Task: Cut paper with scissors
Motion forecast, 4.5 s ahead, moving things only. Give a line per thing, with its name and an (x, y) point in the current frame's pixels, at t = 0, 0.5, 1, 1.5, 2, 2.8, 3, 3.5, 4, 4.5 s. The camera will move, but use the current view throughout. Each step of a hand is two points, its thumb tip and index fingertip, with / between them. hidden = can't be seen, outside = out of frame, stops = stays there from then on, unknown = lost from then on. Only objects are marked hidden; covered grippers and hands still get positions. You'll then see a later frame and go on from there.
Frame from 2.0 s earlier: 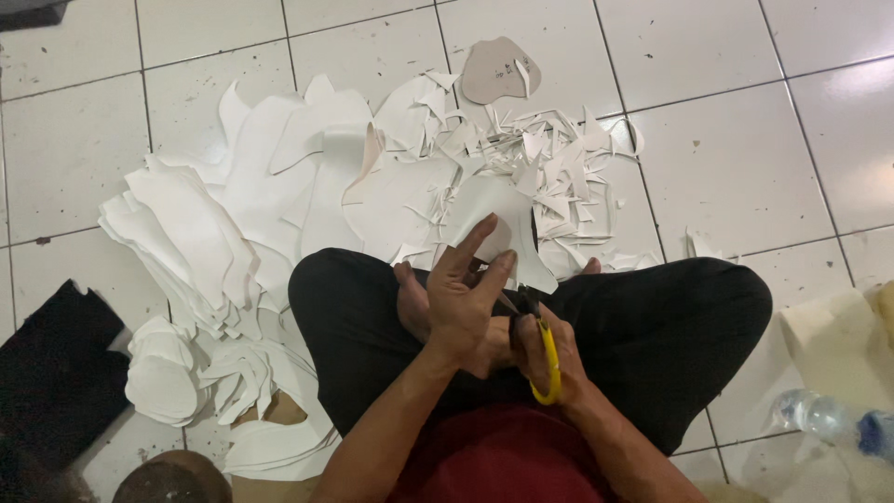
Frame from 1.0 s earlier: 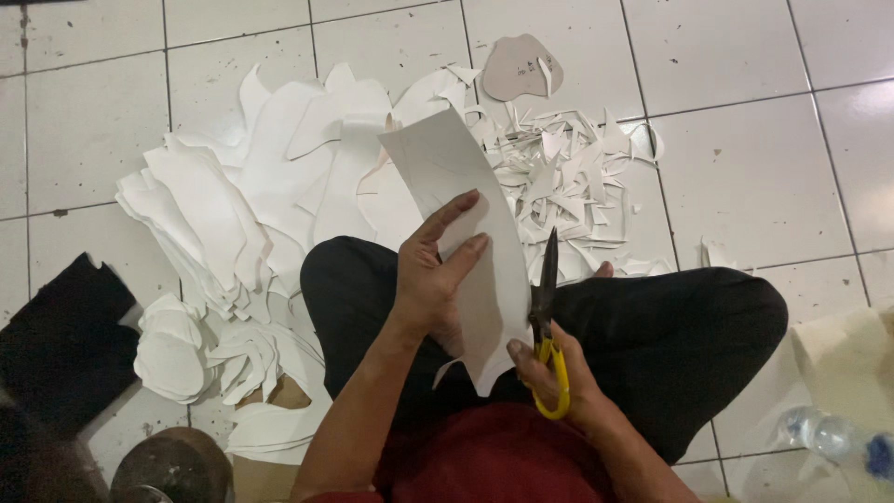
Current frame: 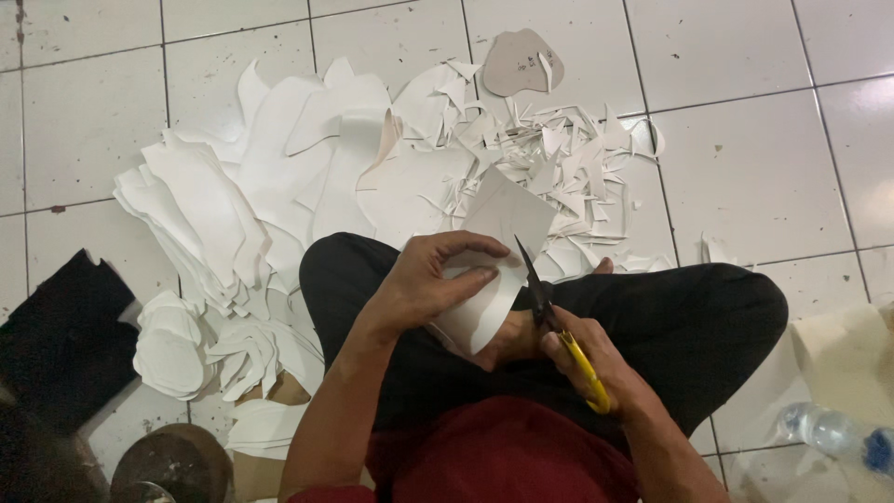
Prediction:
yellow-handled scissors: (550, 316) (556, 311) (563, 328) (562, 357) (571, 290) (535, 313) (533, 310) (531, 306) (536, 302) (530, 307)
white curved paper piece: (492, 263) (515, 280) (522, 287) (533, 297) (498, 258) (480, 224) (477, 218) (474, 219) (480, 219) (472, 215)
left hand: (495, 281)/(507, 260) (512, 277)/(520, 249) (521, 277)/(518, 246) (526, 275)/(528, 243) (474, 229)/(443, 193) (490, 242)/(477, 212) (501, 251)/(478, 206) (504, 258)/(478, 212) (522, 267)/(502, 220) (496, 259)/(484, 213)
right hand: (544, 339)/(537, 347) (543, 338)/(525, 342) (515, 350)/(532, 366) (537, 339)/(538, 346) (569, 300)/(553, 323) (528, 332)/(510, 331) (521, 336)/(510, 327) (521, 324)/(516, 336) (522, 316)/(515, 330) (523, 328)/(507, 327)

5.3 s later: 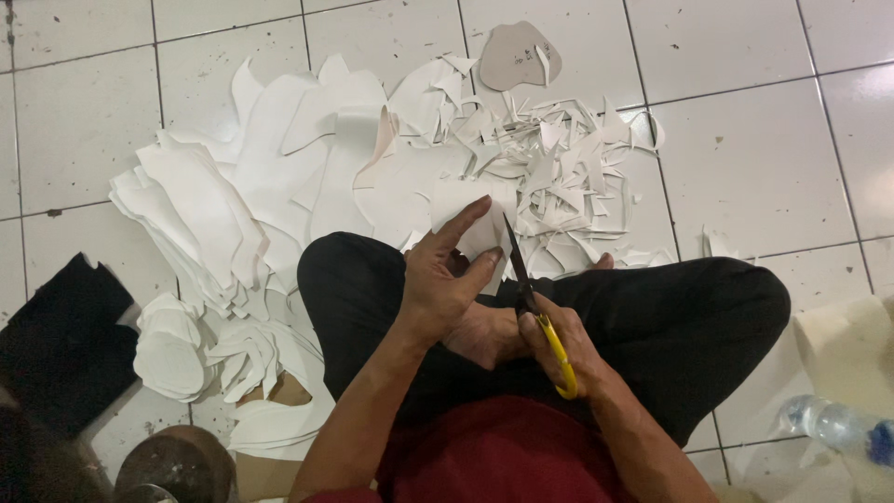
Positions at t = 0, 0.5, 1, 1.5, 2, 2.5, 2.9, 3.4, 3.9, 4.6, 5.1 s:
yellow-handled scissors: (531, 302) (538, 302) (532, 308) (537, 304) (537, 301) (550, 307) (558, 319) (563, 352) (541, 294) stops
white curved paper piece: (472, 221) (480, 222) (480, 227) (487, 224) (490, 230) (487, 225) (498, 247) (501, 257) (486, 263) (483, 239) (487, 239)
left hand: (496, 266)/(486, 216) (520, 272)/(513, 225) (505, 260)/(497, 215) (502, 258)/(494, 218) (492, 243)/(491, 216) (490, 275)/(499, 214) (496, 276)/(497, 214) (497, 266)/(492, 209) (479, 251)/(476, 207) (487, 269)/(487, 211) (491, 271)/(491, 214)
right hand: (526, 323)/(520, 338) (529, 316)/(519, 349) (523, 326)/(509, 332) (530, 321)/(519, 334) (535, 327)/(526, 342) (538, 332)/(524, 339) (534, 336)/(523, 341) (523, 344)/(534, 348) (543, 318)/(533, 335) (530, 328)/(519, 333) (536, 323)/(529, 332)

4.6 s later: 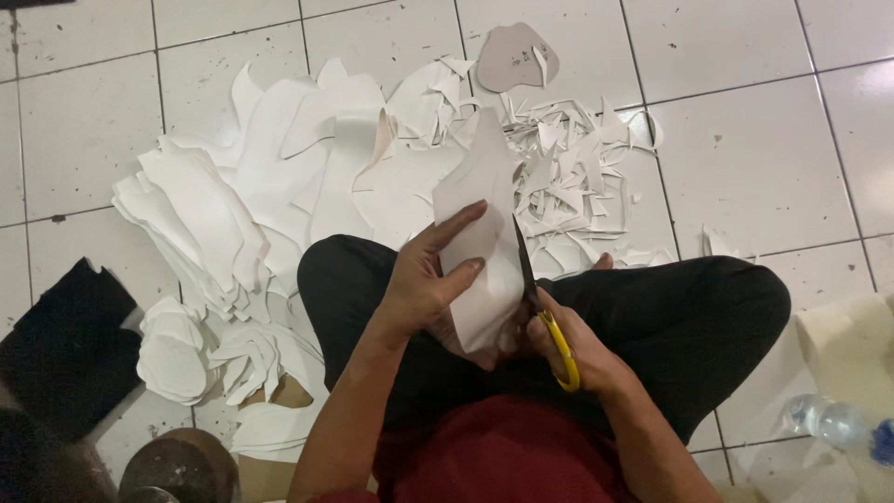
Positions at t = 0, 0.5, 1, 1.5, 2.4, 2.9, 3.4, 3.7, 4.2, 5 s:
white curved paper piece: (479, 240) (483, 240) (491, 251) (492, 267) (510, 273) (491, 267) (490, 268) (490, 268) (491, 268) (491, 279)
left hand: (484, 269)/(483, 212) (488, 272)/(487, 215) (493, 277)/(494, 222) (484, 255)/(485, 216) (509, 273)/(507, 231) (502, 269)/(506, 242) (498, 269)/(506, 243) (497, 267)/(505, 243) (499, 264)/(505, 240) (500, 274)/(495, 248)

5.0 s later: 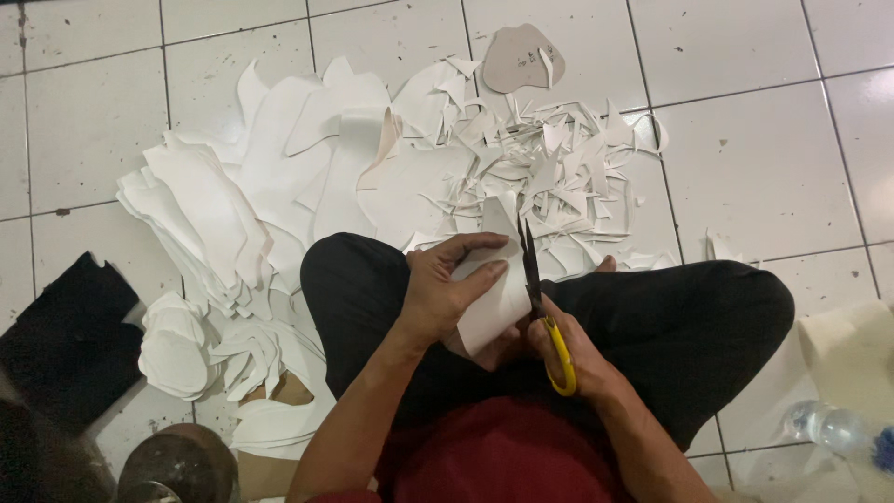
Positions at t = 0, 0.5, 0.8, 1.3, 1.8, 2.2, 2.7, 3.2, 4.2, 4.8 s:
yellow-handled scissors: (539, 306) (591, 265) (587, 260) (584, 256) (608, 203) (613, 196) (607, 193) (605, 193) (602, 195) (539, 297)
white curved paper piece: (494, 279) (478, 270) (344, 210) (215, 209) stops
white curved paper piece: (405, 190) (405, 190) (405, 190) (405, 190) (405, 190) (408, 187) (375, 161) (468, 156) (472, 162) (507, 167)
left hand: (505, 275)/(501, 248) (455, 283)/(450, 256) (217, 243)/(215, 239) (309, 297)/(298, 291) (373, 217)/(342, 202) (371, 212)/(350, 177) (343, 159)/(329, 138) (500, 215)/(482, 217) (485, 190)/(473, 156) (513, 182)/(502, 147)
right hand: (533, 331)/(519, 335) (595, 276)/(564, 302) (599, 271)/(563, 294) (564, 270)/(563, 280) (581, 216)/(597, 231) (592, 208)/(599, 230) (590, 203)/(595, 230) (587, 201)/(594, 229) (585, 206)/(593, 230) (551, 323)/(518, 330)

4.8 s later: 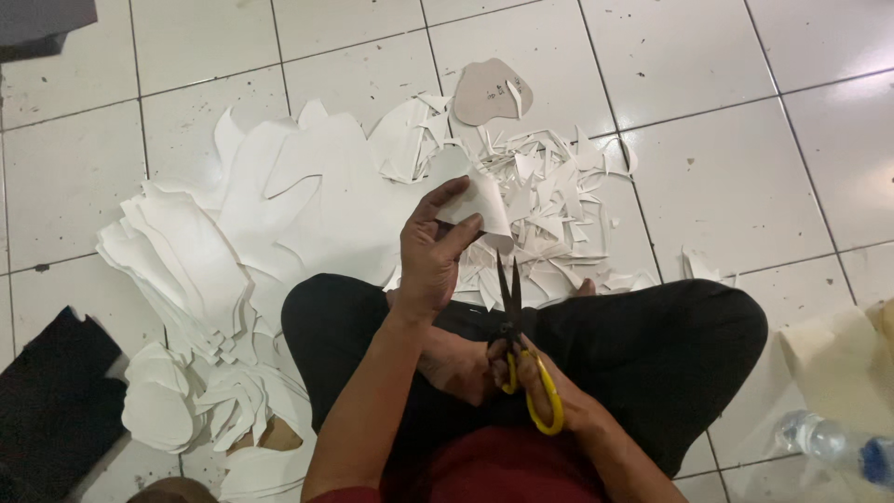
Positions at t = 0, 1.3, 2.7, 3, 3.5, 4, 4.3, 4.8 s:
yellow-handled scissors: (514, 335) (531, 329) (536, 325) (537, 324) (567, 287) (519, 333) (528, 328) (534, 324)
white curved paper piece: (475, 207) (463, 272) (478, 259) (488, 265) (492, 312) (397, 271) (421, 265) (460, 269)
left hand: (478, 226)/(466, 192) (484, 280)/(470, 230) (491, 282)/(481, 237) (509, 288)/(498, 238) (502, 314)/(503, 273) (442, 256)/(440, 219) (466, 270)/(459, 234) (491, 288)/(487, 249)
right hand: (526, 363)/(497, 368) (524, 356)/(517, 368) (520, 337)/(509, 367) (524, 330)/(509, 367) (525, 309)/(530, 329) (501, 369)/(504, 366) (526, 352)/(505, 336) (525, 339)/(517, 371)

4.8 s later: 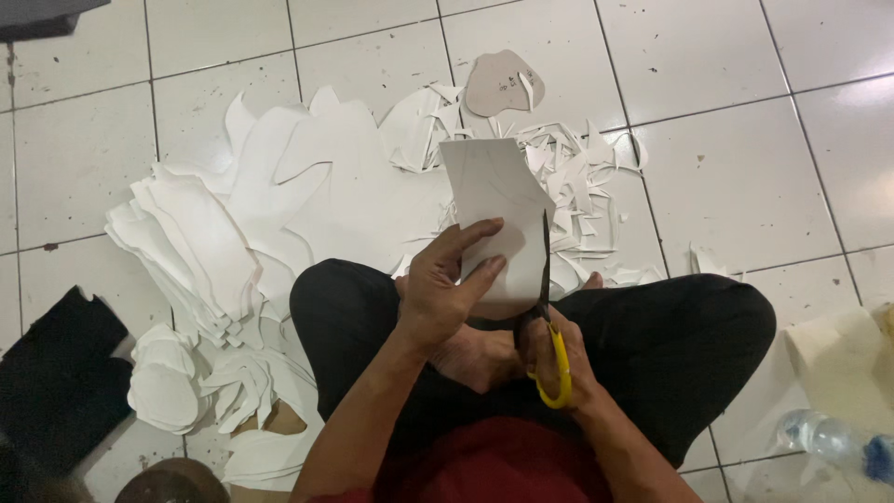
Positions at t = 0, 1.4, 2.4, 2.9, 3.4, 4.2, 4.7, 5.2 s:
yellow-handled scissors: (545, 310) (543, 313) (550, 342) (567, 289) (532, 310) stops
white curved paper piece: (499, 226) (505, 269) (526, 285) (423, 181) (469, 236) (474, 234) (472, 225) (471, 237)
left hand: (506, 271)/(502, 232) (498, 266)/(505, 233) (525, 281)/(524, 247) (410, 205)/(389, 190) (479, 249)/(467, 222) (505, 267)/(489, 225) (510, 271)/(493, 223) (499, 263)/(490, 227)
right hand: (536, 324)/(527, 356) (527, 332)/(520, 344) (523, 336)/(524, 327) (559, 303)/(546, 327) (514, 332)/(514, 339) (525, 331)/(514, 348) (520, 325)/(513, 337) (523, 328)/(513, 347)

